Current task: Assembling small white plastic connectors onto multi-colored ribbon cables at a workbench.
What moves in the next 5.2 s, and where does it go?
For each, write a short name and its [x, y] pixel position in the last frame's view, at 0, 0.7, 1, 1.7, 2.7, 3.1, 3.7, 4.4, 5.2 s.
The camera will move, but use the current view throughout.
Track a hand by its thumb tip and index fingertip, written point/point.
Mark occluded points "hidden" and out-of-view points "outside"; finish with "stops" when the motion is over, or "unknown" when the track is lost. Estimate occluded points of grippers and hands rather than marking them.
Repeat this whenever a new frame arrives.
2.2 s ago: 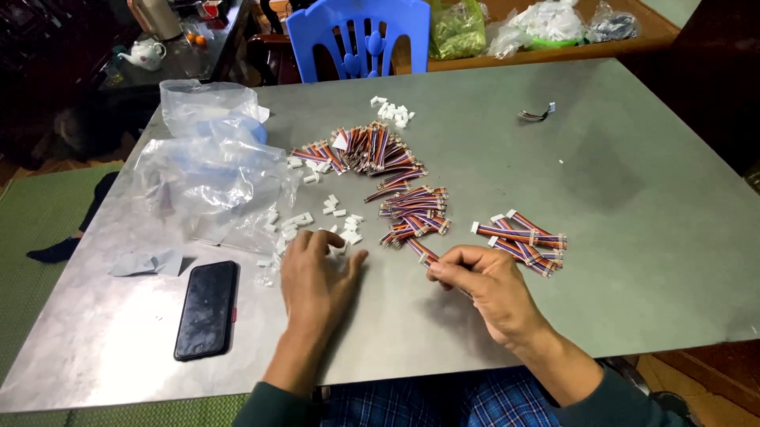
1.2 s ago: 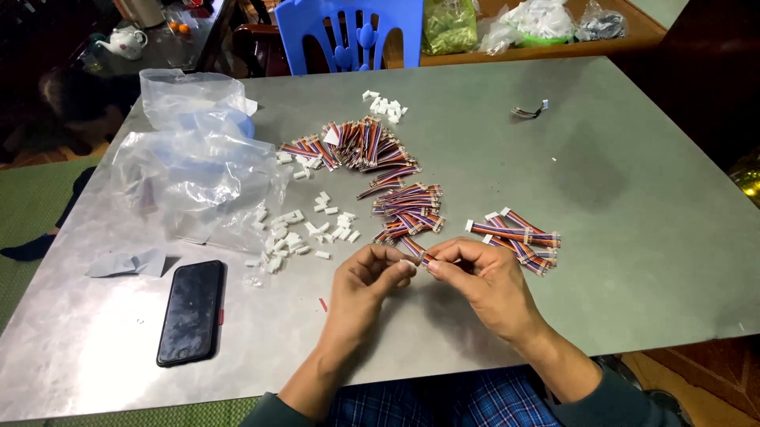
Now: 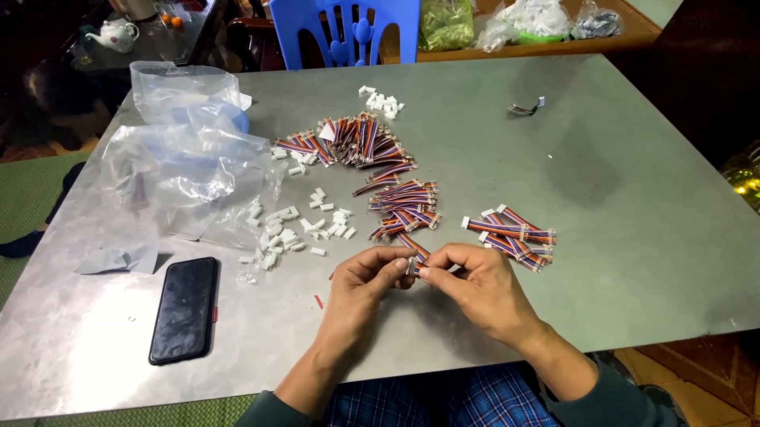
multi-colored ribbon cable: [422, 267] [427, 278] [424, 279] [423, 276] [419, 279] [417, 273] [421, 270] [455, 243] [464, 230]
small white plastic connector: [411, 264] [416, 274] [415, 274] [412, 275] [411, 277] [406, 271] [414, 266] [434, 242] [439, 236]
left hand: [406, 262]/[416, 254] [412, 277]/[417, 258] [415, 277]/[419, 261] [411, 277]/[417, 261] [408, 279]/[417, 264] [405, 273]/[410, 259] [409, 264]/[413, 282] [392, 251]/[404, 257] [391, 251]/[391, 249]
right hand: [422, 270]/[424, 282] [425, 281]/[428, 289] [423, 285]/[423, 289] [418, 286]/[419, 285] [417, 282]/[414, 279] [424, 274]/[417, 283] [415, 274]/[415, 287] [440, 250]/[440, 256] [432, 277]/[428, 273]

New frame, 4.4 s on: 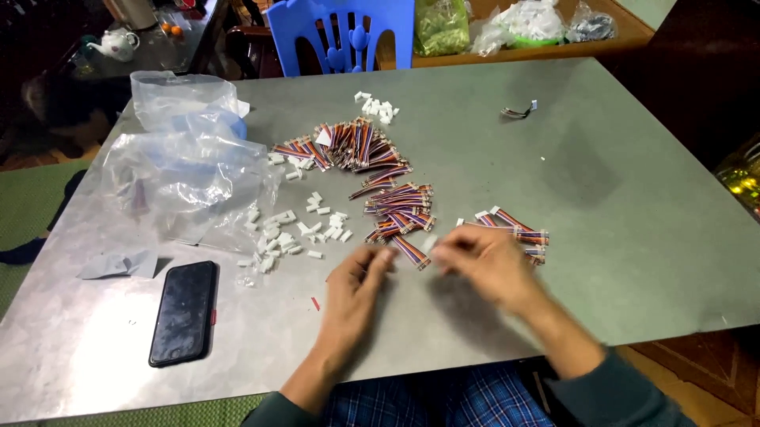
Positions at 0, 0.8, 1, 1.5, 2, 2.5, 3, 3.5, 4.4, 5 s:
multi-colored ribbon cable: [449, 244] [457, 231] stops
multi-colored ribbon cable: [411, 251] [418, 253] [428, 240] [420, 247] [421, 248] [428, 276] [428, 306] [415, 261] [414, 263] [415, 271]
left hand: [387, 252]/[399, 258] [387, 253]/[387, 251] [397, 252]/[394, 256] [420, 275]/[422, 280] [420, 274]/[422, 283] [413, 270]/[413, 263] [419, 277]/[412, 278] [368, 257]/[357, 235] [394, 260]/[397, 254] [401, 264]/[406, 256]
right hand: [435, 251]/[435, 257] [427, 278]/[424, 274] [425, 268]/[423, 262] [410, 264]/[412, 271] [412, 269]/[415, 272] [417, 262]/[438, 277] [404, 297]/[415, 299] [412, 260]/[412, 268] [418, 265]/[415, 273] [415, 269]/[414, 281]

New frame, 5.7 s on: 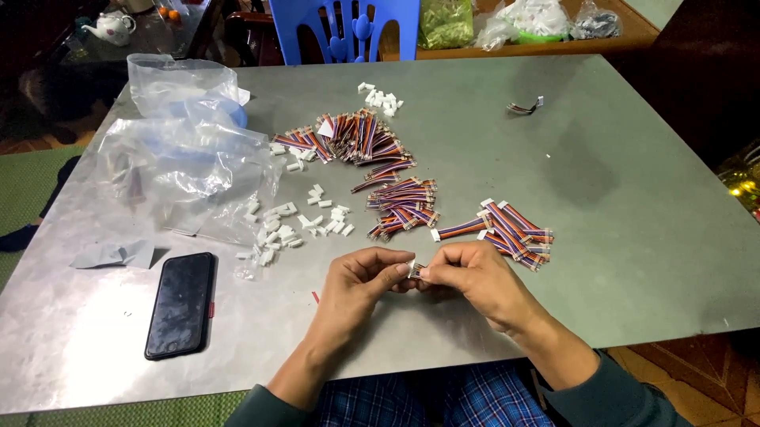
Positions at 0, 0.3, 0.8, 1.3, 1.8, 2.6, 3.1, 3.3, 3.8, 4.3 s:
multi-colored ribbon cable: [423, 273] [420, 271] [421, 273] [417, 277] [415, 273] [419, 267] [418, 265] [437, 253] [474, 244] [510, 234]
multi-colored ribbon cable: hidden hidden hidden hidden hidden hidden hidden hidden [419, 213] [397, 228]
small white plastic connector: [412, 269] [408, 268] [409, 270] [408, 272] [406, 270] [412, 262] [410, 259] [420, 249] [457, 231] [493, 212]
left hand: [410, 270]/[413, 256] [411, 274]/[410, 260] [408, 275]/[412, 260] [405, 276]/[410, 263] [400, 274]/[407, 261] [411, 265]/[413, 278] [403, 255]/[398, 278] [403, 253]/[406, 274] [387, 249]/[393, 245] [391, 238]/[399, 263]
right hand: [417, 275]/[417, 282] [416, 278]/[419, 282] [415, 281]/[418, 285] [419, 277]/[418, 278] [415, 275]/[410, 273] [414, 272]/[412, 282] [408, 270]/[414, 282] [423, 260]/[423, 264] [429, 220]/[437, 213] [396, 257]/[398, 258]

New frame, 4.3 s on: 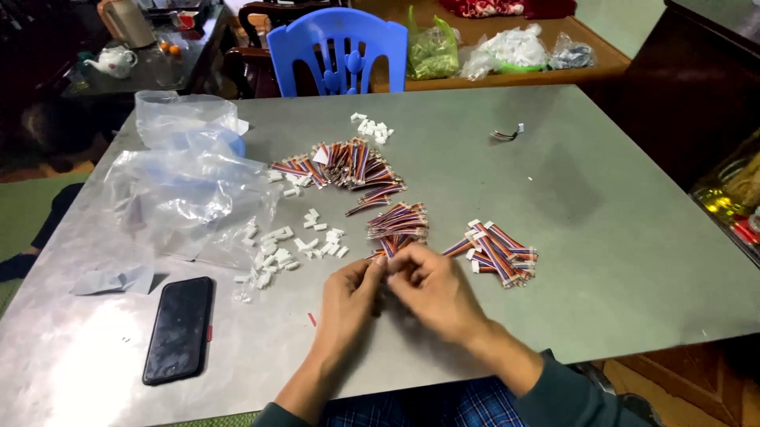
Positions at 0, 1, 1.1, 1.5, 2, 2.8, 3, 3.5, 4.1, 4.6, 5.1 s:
multi-colored ribbon cable: [388, 250] [373, 270] [385, 279] [401, 278] [417, 293] [402, 305] [397, 297] [401, 294] [410, 283] stops
small white plastic connector: [433, 258] [449, 261] stops
small white plastic connector: hidden hidden hidden hidden hidden hidden hidden hidden [384, 274] [395, 280] [400, 285]
left hand: [383, 260]/[391, 284] [378, 297]/[357, 269] [387, 305]/[364, 278] [404, 305]/[381, 272] [420, 318]/[399, 285] [402, 297]/[397, 308] [395, 290]/[388, 303] [346, 266]/[344, 254] [380, 270]/[387, 269] [393, 275]/[400, 275] [396, 277]/[404, 275]
right hand: [389, 278]/[390, 279] [459, 246]/[457, 248] [458, 240]/[458, 246] [398, 305]/[395, 299] [408, 287]/[420, 299] [399, 313]/[409, 323] [395, 300]/[400, 315] [399, 297]/[401, 305] [411, 286]/[411, 296] stops

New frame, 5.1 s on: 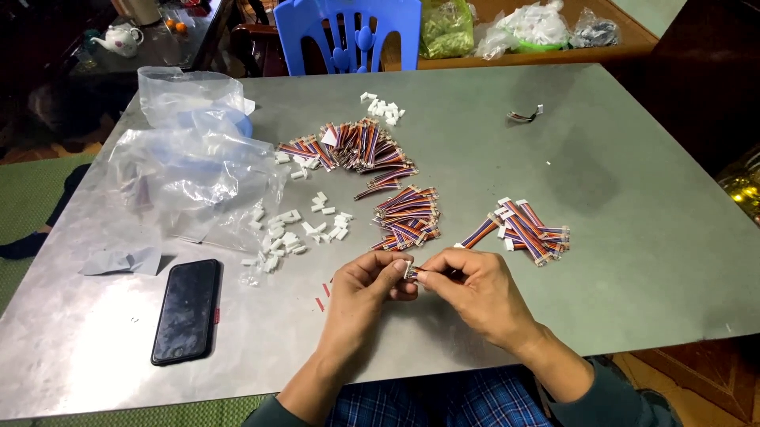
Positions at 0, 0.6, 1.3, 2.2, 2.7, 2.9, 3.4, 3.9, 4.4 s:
multi-colored ribbon cable: [419, 273] [426, 279] [422, 279] [422, 278] [417, 274] [417, 276] [417, 271] [417, 274] [493, 226]
left hand: [405, 262]/[412, 260] [411, 280]/[417, 266] [410, 275]/[416, 272] [406, 279]/[409, 267] [404, 274]/[408, 264] [411, 267]/[412, 265] [409, 269]/[411, 283] [406, 263]/[404, 280] [379, 244]/[389, 239]
right hand: [421, 276]/[420, 285] [424, 278]/[431, 297] [419, 281]/[418, 286] [419, 287]/[415, 286] [420, 277]/[414, 287] [418, 278]/[408, 290] [416, 279]/[418, 297] [413, 280]/[414, 289] [476, 230]/[485, 225]

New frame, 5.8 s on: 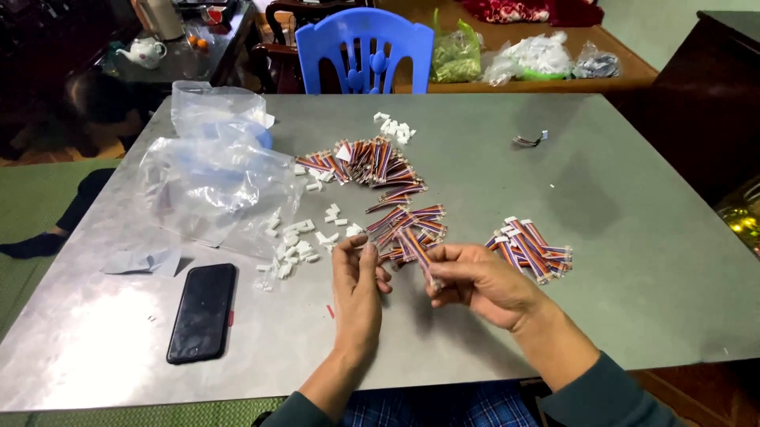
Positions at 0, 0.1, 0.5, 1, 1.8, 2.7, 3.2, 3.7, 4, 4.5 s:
multi-colored ribbon cable: [418, 254] [423, 238] [434, 241] [432, 263] [433, 303] [427, 285] [433, 284] stops
left hand: [367, 247]/[368, 240] [372, 248]/[374, 243] [428, 275]/[427, 265] [431, 289]/[433, 296] [420, 283]/[420, 276] [412, 283]/[405, 260] [309, 252]/[308, 249] [407, 278]/[407, 272] [411, 278]/[420, 270] [414, 281]/[423, 273]
right hand: [427, 270]/[426, 270] [433, 252]/[433, 258] [434, 266]/[435, 263] [427, 282]/[428, 287] [417, 293]/[428, 306] [422, 286]/[420, 294] [428, 288]/[426, 290] [434, 286]/[439, 299] [433, 288]/[425, 298] [431, 290]/[429, 301]

